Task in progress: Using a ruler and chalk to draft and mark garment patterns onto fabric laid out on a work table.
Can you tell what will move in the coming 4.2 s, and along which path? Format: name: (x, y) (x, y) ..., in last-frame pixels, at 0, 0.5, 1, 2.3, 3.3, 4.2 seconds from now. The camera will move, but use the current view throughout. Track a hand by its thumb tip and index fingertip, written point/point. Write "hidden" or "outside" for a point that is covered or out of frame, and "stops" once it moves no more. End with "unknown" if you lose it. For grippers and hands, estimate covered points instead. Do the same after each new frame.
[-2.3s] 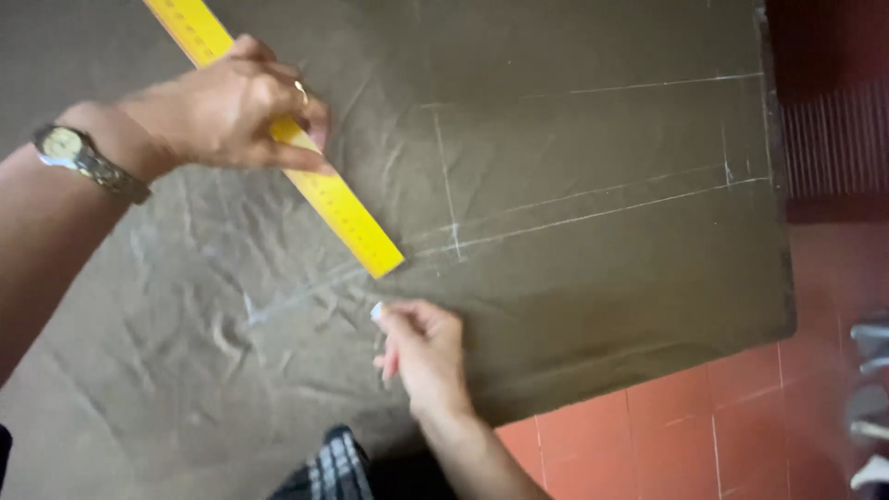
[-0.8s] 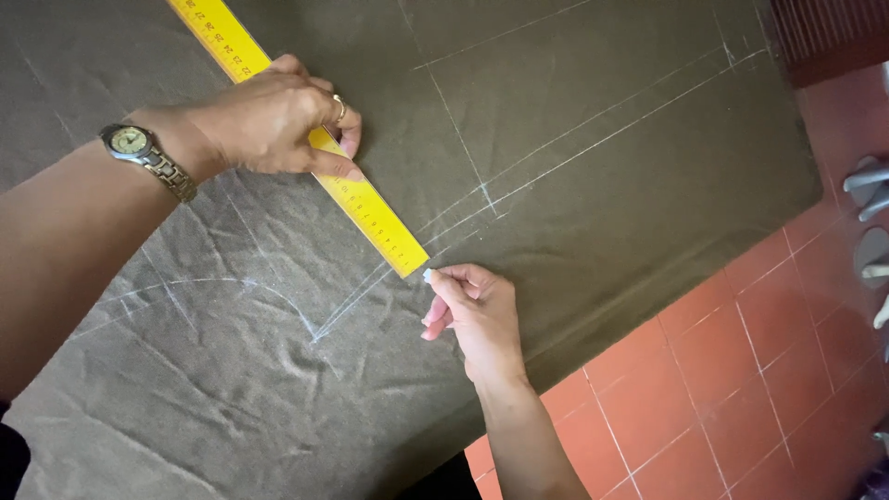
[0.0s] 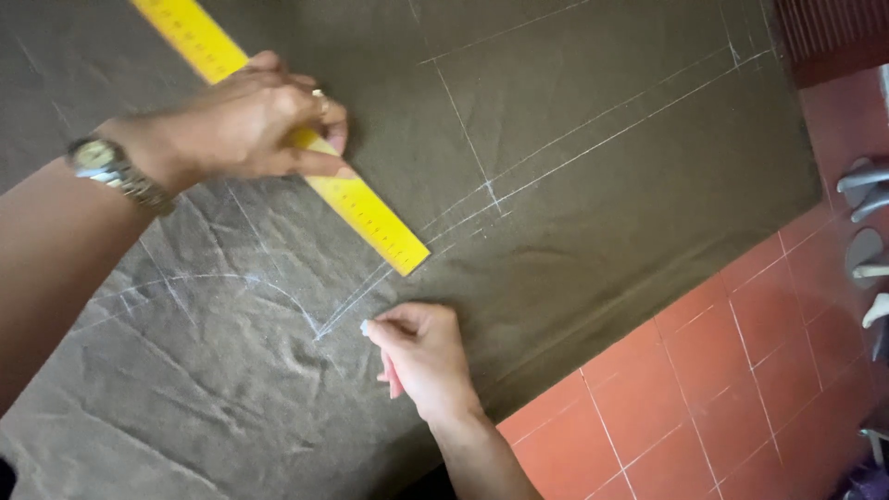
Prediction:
yellow ruler: (267, 114) (240, 133) (242, 139) (191, 169) (195, 173) (175, 189)
small white tailor's chalk: (365, 328) (401, 293) (396, 295) (372, 323) (366, 322) (350, 352)
left hand: (344, 183)/(326, 156) (319, 210)/(302, 183) (321, 208)/(300, 182) (283, 236)/(262, 212) (284, 234)/(265, 208) (264, 253)/(247, 230)
right hand: (367, 319)/(365, 335) (404, 290)/(398, 299) (399, 291)/(393, 300) (376, 319)/(371, 330) (369, 318)/(365, 328) (350, 347)/(348, 361)

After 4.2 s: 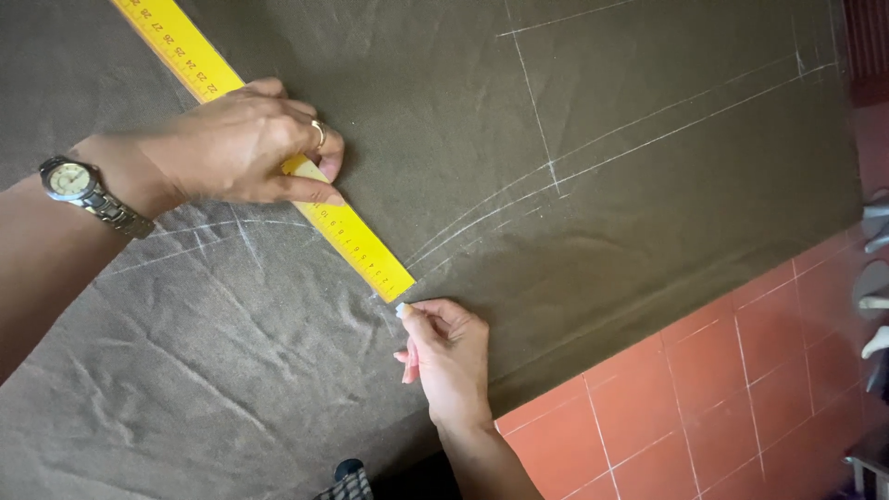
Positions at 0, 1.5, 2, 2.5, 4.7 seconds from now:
yellow ruler: (254, 129) (283, 57) (435, 189) (499, 245) (635, 176)
small white tailor's chalk: (401, 311) (445, 362) (600, 256) (829, 135) (853, 82)
left hand: (329, 204)/(315, 180) (292, 81)/(261, 90) unknown
right hand: (403, 306)/(399, 320) (443, 355)/(456, 367) (609, 262)/(603, 253) (833, 144)/(827, 135) (854, 84)/(855, 81)

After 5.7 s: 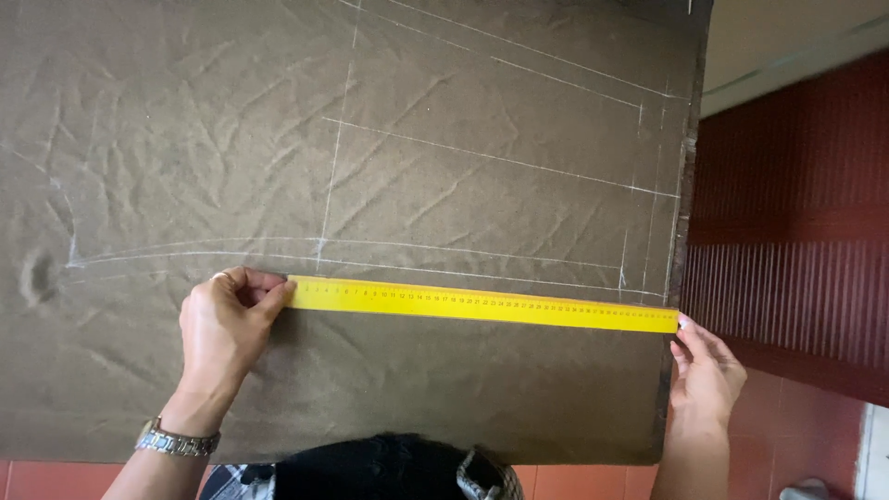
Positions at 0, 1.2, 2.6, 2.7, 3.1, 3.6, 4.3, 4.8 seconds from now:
small white tailor's chalk: (683, 322) (683, 323) (379, 271) (347, 266) (325, 262) (532, 283) (496, 282) (677, 295)
left hand: (287, 286)/(283, 291) (290, 285)/(281, 286) (350, 327)/(355, 297) (358, 327)/(365, 292) (395, 323)/(393, 311) (394, 333)/(412, 297) (544, 335)/(549, 313) (534, 327)/(557, 305)
right hand: (681, 325)/(689, 325) (682, 323)/(690, 324) (382, 270)/(388, 276) (353, 260)/(353, 266) (326, 258)/(340, 259) (538, 284)/(547, 286) (500, 278)/(506, 278) (687, 294)/(694, 297)

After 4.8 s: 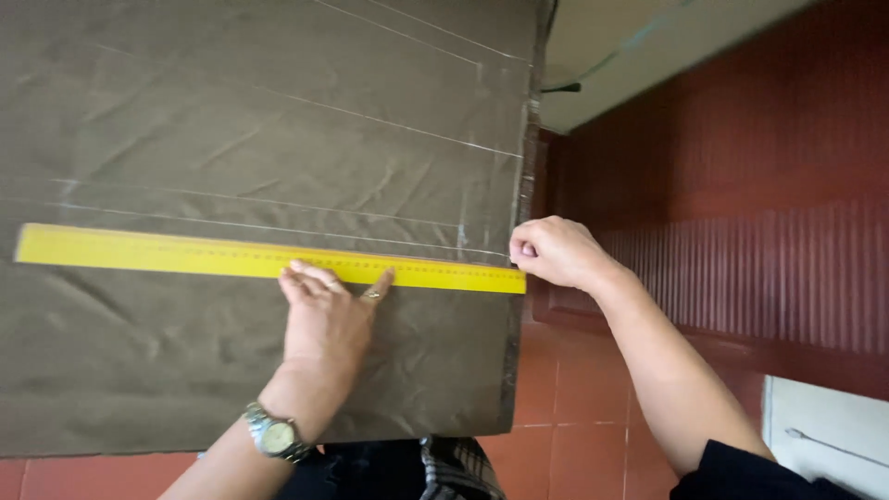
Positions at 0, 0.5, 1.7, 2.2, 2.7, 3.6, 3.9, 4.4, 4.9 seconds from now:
yellow ruler: (275, 261) (274, 262) (312, 260) (39, 224) outside outside outside outside outside
small white tailor's chalk: (513, 262) (442, 256) (469, 249) (304, 235) (126, 99) outside outside outside outside
left hand: (350, 298)/(388, 277) (451, 306)/(453, 293) (313, 270)/(318, 240) outside outside outside outside outside outside
right hand: (522, 260)/(529, 263) (448, 256)/(455, 259) (473, 250)/(471, 252) (307, 245)/(306, 236) unknown

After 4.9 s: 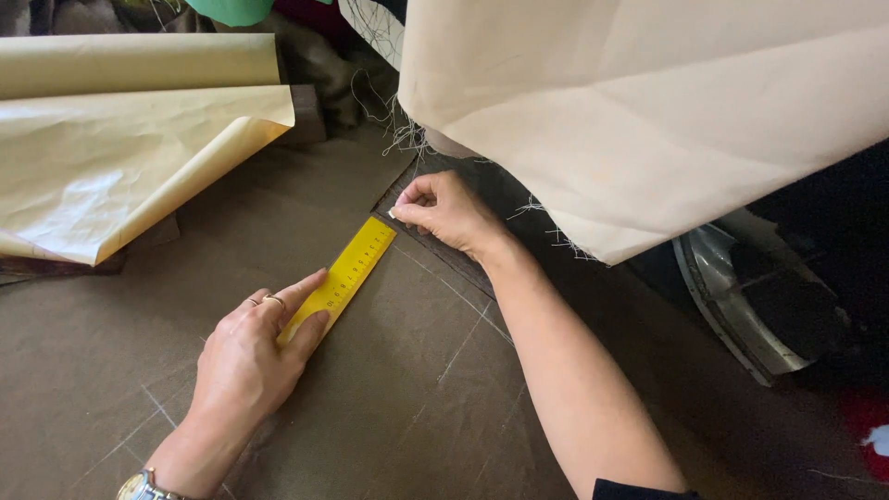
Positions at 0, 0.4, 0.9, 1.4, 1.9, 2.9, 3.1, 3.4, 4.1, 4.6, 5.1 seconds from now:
yellow ruler: (288, 339) (289, 340) (292, 326) (302, 359) (314, 354) (330, 367) (339, 370) (343, 370) (345, 371) (360, 390) (378, 396)
small white tailor's chalk: (393, 212) (392, 216) (377, 217) (414, 238) (415, 235) (437, 260) (435, 258) (439, 257) (435, 257) (482, 282) (475, 281)
left hand: (321, 318)/(322, 275) (322, 315)/(324, 277) (317, 316)/(322, 282) (329, 338)/(333, 296) (346, 336)/(346, 297) (357, 352)/(360, 307) (368, 357)/(372, 316) (370, 357)/(372, 314) (371, 353)/(374, 316) (388, 378)/(390, 332) (404, 381)/(408, 339)
right hand: (393, 211)/(400, 217) (393, 215)/(397, 220) (379, 215)/(381, 213) (417, 236)/(420, 240) (418, 232)/(421, 237) (442, 259)/(443, 263) (440, 256)/(443, 262) (443, 257)/(445, 260) (442, 256)/(445, 262) (487, 279)/(489, 283) (481, 279)/(483, 283)

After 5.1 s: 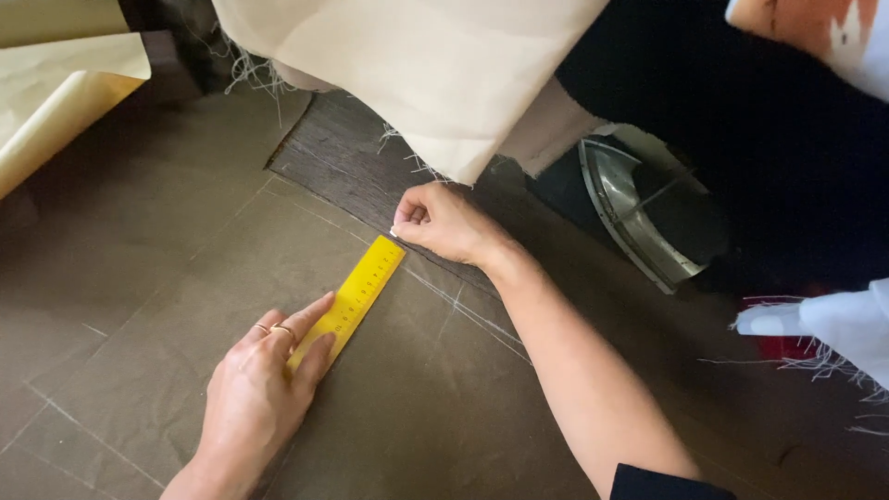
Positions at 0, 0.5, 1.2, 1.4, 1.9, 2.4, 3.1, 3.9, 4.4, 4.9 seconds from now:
yellow ruler: (301, 357) (305, 356) (350, 377) (352, 376) (353, 374) (355, 370) (398, 396) (405, 396) (301, 464) outside
small white tailor's chalk: (394, 231) (392, 236) (438, 258) (438, 257) (437, 259) (437, 253) (482, 281) (474, 284) (647, 471) outside
left hand: (326, 339)/(329, 297) (325, 338)/(331, 304) (365, 365)/(369, 326) (370, 364)/(371, 325) (370, 363)/(368, 323) (370, 356)/(370, 322) (409, 390)/(407, 345) (414, 388)/(413, 348) (301, 455)/(302, 398) outside
right hand: (399, 228)/(403, 232) (396, 233)/(399, 239) (441, 255)/(447, 260) (440, 258)/(446, 262) (438, 257)/(443, 260) (438, 250)/(441, 256) (486, 279)/(492, 286) (481, 281)/(487, 290) (650, 475)/(656, 487) outside

